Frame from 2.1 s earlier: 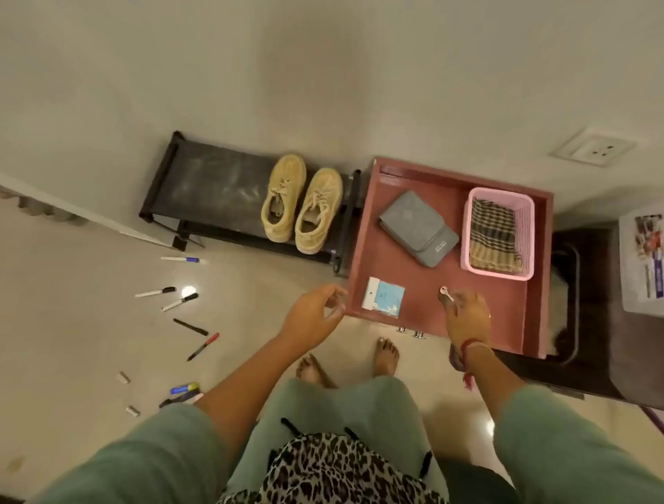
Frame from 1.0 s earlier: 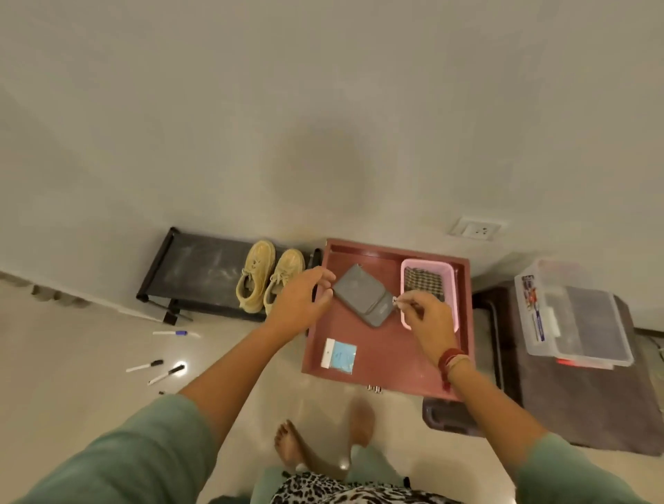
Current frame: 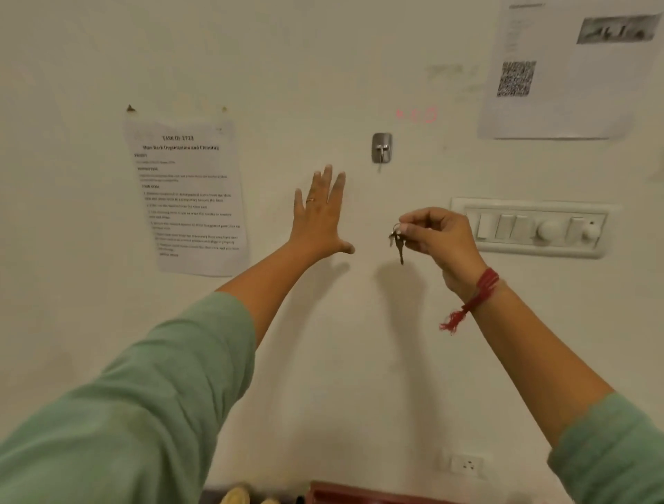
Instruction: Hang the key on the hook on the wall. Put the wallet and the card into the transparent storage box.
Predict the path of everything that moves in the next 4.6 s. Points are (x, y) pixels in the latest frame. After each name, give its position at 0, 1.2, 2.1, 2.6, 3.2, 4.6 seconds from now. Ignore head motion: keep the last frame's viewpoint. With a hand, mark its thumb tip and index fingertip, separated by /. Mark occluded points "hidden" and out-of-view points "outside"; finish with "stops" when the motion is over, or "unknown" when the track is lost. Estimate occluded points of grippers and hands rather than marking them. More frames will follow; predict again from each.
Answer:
small keys on a ring: (398, 242) (375, 182) hidden hidden hidden hidden
left hand: (356, 249)/(337, 172) (343, 233)/(335, 174) outside outside outside outside
right hand: (399, 230)/(402, 223) (404, 195)/(402, 193) outside outside outside outside

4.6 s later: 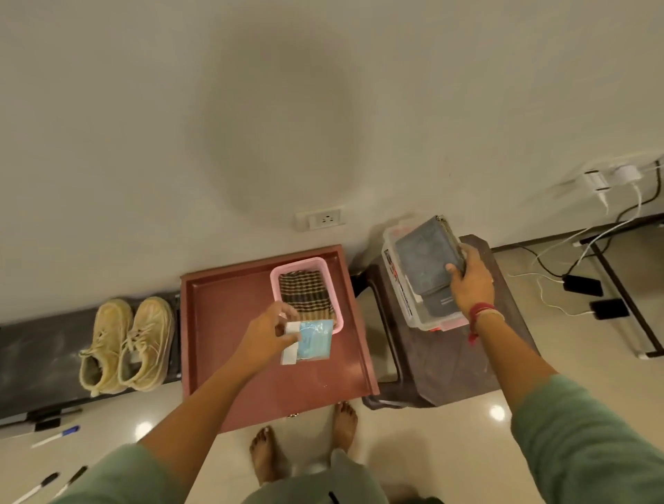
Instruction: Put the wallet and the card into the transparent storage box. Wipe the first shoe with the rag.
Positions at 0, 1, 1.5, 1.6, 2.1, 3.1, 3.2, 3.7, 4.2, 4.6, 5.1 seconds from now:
grey wallet: (431, 262) (477, 266) (477, 266) (477, 266) (477, 266) hidden hidden hidden hidden hidden hidden
blue and white card packet: (308, 341) (347, 323) (436, 266) (428, 266) (425, 268) hidden hidden (426, 271) stops
checkered rag: (305, 293) (305, 293) (305, 293) (305, 293) (305, 293) (310, 289) (309, 289) (272, 316) (250, 349) (267, 370) (277, 381)
yellow sneaker: (147, 343) (147, 343) (147, 343) (147, 343) (147, 343) (147, 343) (147, 343) (147, 343) (147, 343) (147, 343) (182, 366)
left hand: (298, 334)/(296, 321) (345, 299)/(345, 295) (347, 295)/(337, 278) (339, 301)/(332, 285) (321, 312)/(316, 296) (209, 362)/(205, 348) (215, 366)/(210, 352) (173, 380)/(166, 362) (160, 404)/(124, 376) (144, 404)/(121, 377) (182, 452)/(155, 407)
right hand: (450, 265)/(459, 247) (395, 290)/(400, 272) (452, 276)/(451, 265) (449, 274)/(441, 263) (424, 290)/(426, 275) (291, 310)/(296, 290) (297, 303)/(296, 288) (256, 315)/(264, 306) (254, 362)/(244, 353) (262, 390)/(259, 382) (287, 389)/(275, 373)

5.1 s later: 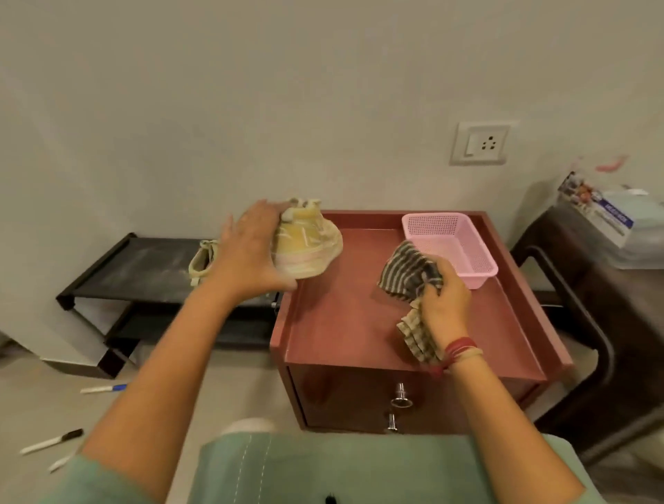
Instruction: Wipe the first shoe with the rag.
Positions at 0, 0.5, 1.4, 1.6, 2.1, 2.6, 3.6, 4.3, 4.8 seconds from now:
checkered rag: (412, 291) (375, 280) (345, 271) (365, 286) (356, 270) (358, 292) (304, 310) (298, 289) (320, 304)
yellow sneaker: (306, 239) (352, 275) (352, 287) (353, 288) (349, 287) (342, 292) (314, 286) (305, 303) (309, 296)
left hand: (297, 284)/(292, 209) (361, 318)/(334, 218) (358, 328)/(327, 226) (357, 333)/(322, 228) (355, 330)/(318, 228) (344, 340)/(317, 240) (312, 335)/(291, 261) (294, 341)/(284, 266) (296, 342)/(280, 269)
right hand: (433, 288)/(421, 257) (391, 290)/(358, 258) (376, 281)/(341, 254) (384, 278)/(350, 245) (382, 288)/(348, 253) (383, 295)/(346, 256) (335, 321)/(295, 295) (326, 309)/(291, 281) (339, 297)/(314, 266)

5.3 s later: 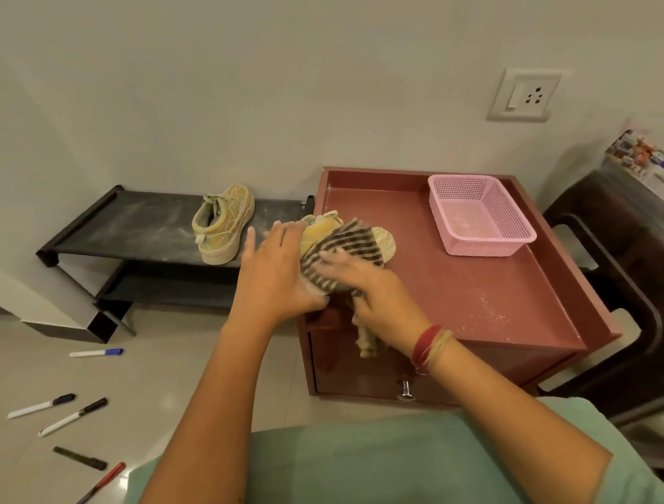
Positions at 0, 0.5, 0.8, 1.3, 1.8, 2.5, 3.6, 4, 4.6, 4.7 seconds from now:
checkered rag: (348, 255) (354, 253) (419, 247) (355, 248) (356, 250) (428, 277) (394, 269) (384, 263) (391, 285) (387, 274)
yellow sneaker: (330, 249) (330, 251) (345, 261) (332, 263) (330, 265) (344, 261) (345, 258) (340, 255) (352, 269) (350, 267)
left hand: (331, 293)/(307, 220) (330, 296)/(309, 221) (331, 309)/(333, 232) (321, 302)/(319, 224) (320, 308)/(317, 226) (327, 304)/(309, 218) (328, 299)/(328, 226) (350, 290)/(328, 219) (348, 289)/(339, 254) (348, 285)/(338, 250)
right hand: (362, 293)/(319, 262) (367, 288)/(328, 258) (425, 232)/(402, 199) (370, 280)/(332, 247) (372, 278)/(333, 245) (430, 260)/(405, 233) (408, 282)/(373, 259) (391, 263)/(364, 224) (401, 266)/(371, 236) (393, 268)/(361, 234)

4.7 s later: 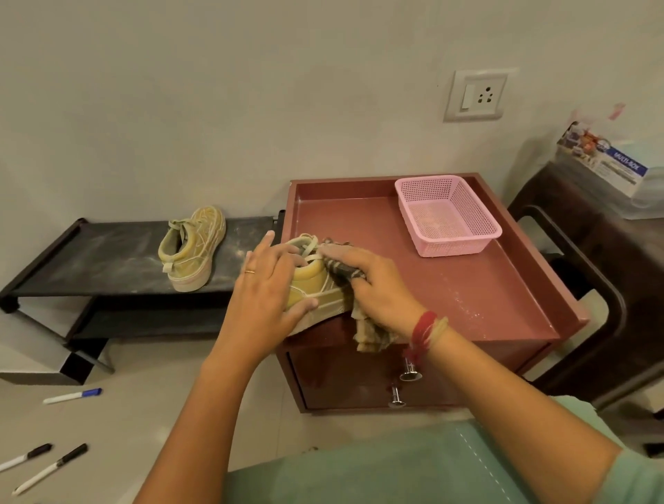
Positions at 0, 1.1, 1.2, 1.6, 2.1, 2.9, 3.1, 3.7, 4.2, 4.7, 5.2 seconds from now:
checkered rag: (356, 286) (394, 312) (408, 297) (387, 279) (398, 307) (375, 303) (375, 298) (370, 269) (366, 267) (379, 269) (387, 291)
left hand: (317, 302)/(303, 267) (313, 289)/(304, 267) (311, 287)/(303, 267) (312, 287)/(302, 266) (297, 294)/(299, 277) (305, 299)/(294, 292) (304, 299)/(296, 290) (305, 297)/(296, 287) (306, 295)/(296, 286) (307, 293)/(298, 282) (305, 290)/(296, 278)
right hand: (361, 279)/(325, 248) (401, 278)/(370, 259) (416, 260)/(392, 232) (394, 286)/(367, 262) (399, 276)/(374, 254) (384, 276)/(355, 253) (385, 281)/(353, 258) (390, 275)/(368, 247) (383, 285)/(352, 256) (380, 279)/(351, 258) (392, 282)/(363, 254)

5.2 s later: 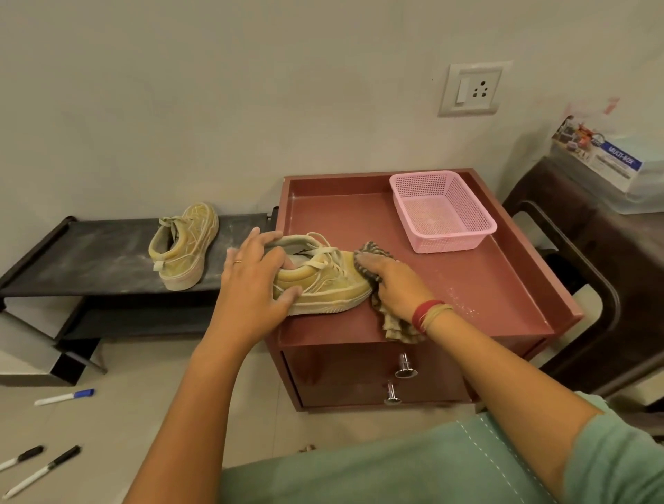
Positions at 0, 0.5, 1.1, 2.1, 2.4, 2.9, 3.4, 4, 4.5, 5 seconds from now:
checkered rag: (382, 289) (380, 286) (397, 290) (387, 282) (374, 286) (379, 287) (376, 296) (342, 242) (362, 246) (357, 247)
yellow sneaker: (317, 276) (316, 277) (316, 277) (308, 276) (301, 272) (303, 254) (311, 255) (307, 240) (320, 241) (311, 242)
left hand: (299, 288)/(289, 276) (299, 286)/(287, 272) (288, 259)/(285, 238) (287, 258)/(234, 260) (287, 254)/(239, 253) (302, 258)/(257, 216) (304, 258)/(276, 221) (344, 256)/(305, 203) (357, 263)/(319, 214) (348, 263)/(306, 217)
right hand: (387, 279)/(358, 251) (389, 295)/(358, 263) (382, 293)/(362, 255) (383, 282)/(361, 248) (374, 287)/(352, 253) (371, 275)/(356, 245) (377, 273)/(365, 249) (344, 249)/(312, 224) (347, 235)/(325, 218) (349, 250)/(327, 223)

